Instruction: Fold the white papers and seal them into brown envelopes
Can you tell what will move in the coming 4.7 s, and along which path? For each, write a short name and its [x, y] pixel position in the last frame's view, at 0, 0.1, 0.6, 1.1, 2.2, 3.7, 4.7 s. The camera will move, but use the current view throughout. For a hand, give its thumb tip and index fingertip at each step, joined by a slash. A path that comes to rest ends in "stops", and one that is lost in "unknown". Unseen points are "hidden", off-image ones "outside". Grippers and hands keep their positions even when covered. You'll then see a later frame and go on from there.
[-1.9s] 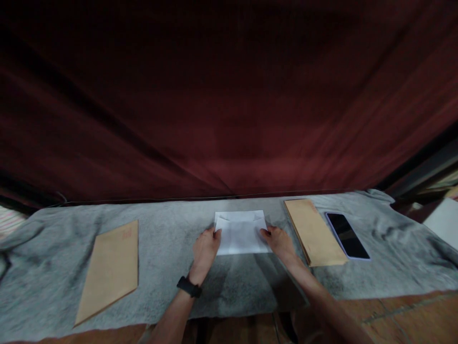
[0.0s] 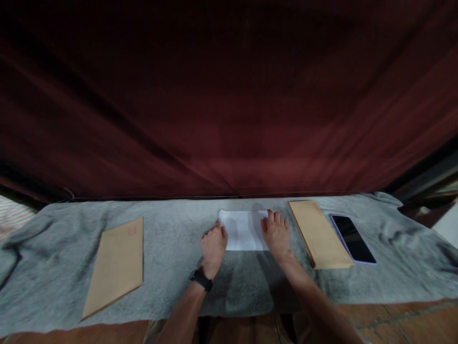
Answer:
white sheet of paper: [244, 230] [244, 230] [244, 231] [245, 231] [244, 230] [244, 231] [249, 239]
left hand: [222, 230]/[219, 229] [222, 230]/[218, 228] [221, 230]/[219, 229] [250, 240]/[245, 223] [238, 238]/[234, 223] [227, 236]/[222, 222] [226, 238]/[229, 233]
right hand: [264, 220]/[267, 213] [255, 225]/[255, 214] [243, 237]/[242, 224] [247, 239]/[242, 225] [248, 236]/[246, 222] [264, 232]/[268, 218] [267, 224]/[265, 224]

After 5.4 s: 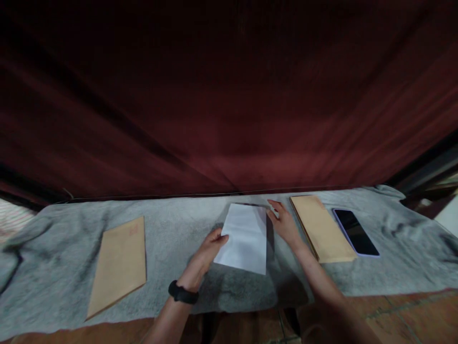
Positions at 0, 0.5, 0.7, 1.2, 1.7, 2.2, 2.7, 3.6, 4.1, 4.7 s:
white sheet of paper: [244, 238] [243, 244] [246, 250] stops
left hand: [232, 238]/[230, 238] [235, 255]/[236, 252] [235, 256]/[233, 258] [254, 245]/[247, 226] [248, 244]/[240, 226] [252, 245]/[248, 227] [271, 287]/[274, 262] [215, 262]/[238, 250] [219, 274]/[239, 261] [230, 268]/[239, 264]
right hand: [269, 210]/[266, 202] [248, 240]/[244, 223] [248, 239]/[247, 222] [250, 241]/[245, 225] [249, 258]/[248, 239] [265, 241]/[257, 231] [257, 239]/[250, 227] [260, 255]/[250, 241] [282, 276]/[261, 261] [277, 272]/[262, 260]

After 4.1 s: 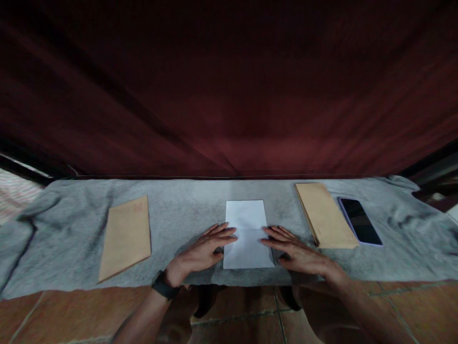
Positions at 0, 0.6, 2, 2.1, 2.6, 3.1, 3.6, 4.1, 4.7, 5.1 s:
white sheet of paper: [247, 232] [247, 230] [246, 218] stops
left hand: [219, 253]/[239, 242] [230, 248]/[239, 245] [230, 220]/[229, 223] [231, 219]/[229, 222] [230, 213]/[228, 217] stops
right hand: [281, 258]/[261, 243] [276, 254]/[262, 242] [266, 219]/[266, 225] [265, 219]/[266, 225] [264, 213]/[266, 220] [264, 212]/[266, 218] [264, 213]/[266, 219] stops

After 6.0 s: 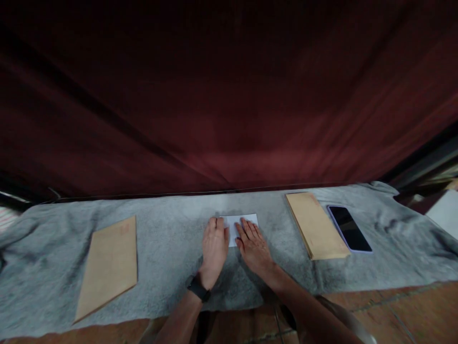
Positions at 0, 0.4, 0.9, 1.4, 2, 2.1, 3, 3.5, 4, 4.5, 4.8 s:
white sheet of paper: [239, 230] [238, 230] [239, 230] [238, 231] [238, 231] [238, 231] [233, 219] [243, 231] [244, 243] stops
left hand: [226, 228]/[225, 221] [245, 240]/[242, 222] [235, 240]/[234, 224] [231, 240]/[230, 222] [245, 249]/[240, 229] [245, 249]/[241, 230] [223, 217]/[230, 215] [228, 232]/[226, 231] [228, 250]/[225, 252] [246, 246]/[243, 228] [249, 256]/[243, 232]
right hand: [239, 239]/[237, 225] [245, 242]/[240, 224] [257, 236]/[256, 222] [256, 234]/[254, 218] [252, 232]/[254, 216] [255, 229]/[255, 214] [255, 217]/[255, 212] [259, 225]/[257, 224] [242, 241]/[235, 231] [236, 255]/[229, 236] [243, 253]/[237, 235]

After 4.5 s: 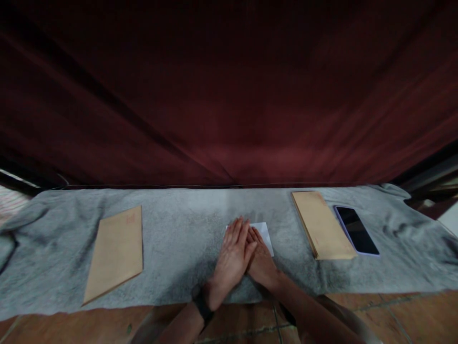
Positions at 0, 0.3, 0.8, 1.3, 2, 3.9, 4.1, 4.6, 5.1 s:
white sheet of paper: [249, 240] [249, 240] [247, 241] [250, 240] [255, 239] [239, 225] [245, 218] [252, 217] [253, 235]
left hand: [252, 242]/[249, 224] [253, 252]/[248, 228] [242, 246]/[236, 227] [239, 241]/[236, 223] [241, 236]/[238, 237] [217, 203]/[222, 211] [221, 208]/[233, 212] [245, 224]/[244, 224] [244, 235]/[240, 234]
right hand: [240, 250]/[234, 231] [247, 248]/[242, 230] [262, 240]/[266, 223] [266, 232]/[265, 226] [264, 221]/[263, 221] [258, 228]/[257, 228] [260, 229]/[259, 229] [258, 230]/[252, 231] [261, 234]/[259, 228]

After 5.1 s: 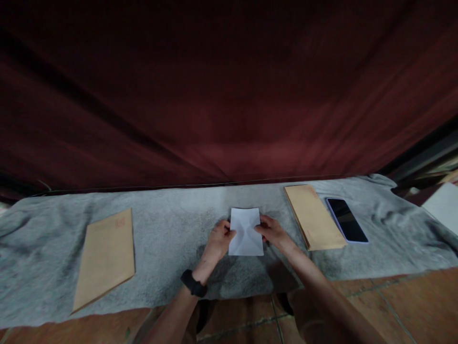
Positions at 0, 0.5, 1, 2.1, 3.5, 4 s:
left hand: [237, 232]/[233, 231] [235, 234]/[231, 230] [238, 248]/[244, 247] [251, 277]/[242, 250] [240, 239]/[241, 221] [239, 239]/[239, 220]
right hand: [254, 229]/[251, 223] [243, 232]/[234, 227] [240, 234]/[230, 224] [238, 226]/[231, 215] [244, 229]/[243, 215] [248, 229]/[248, 214]

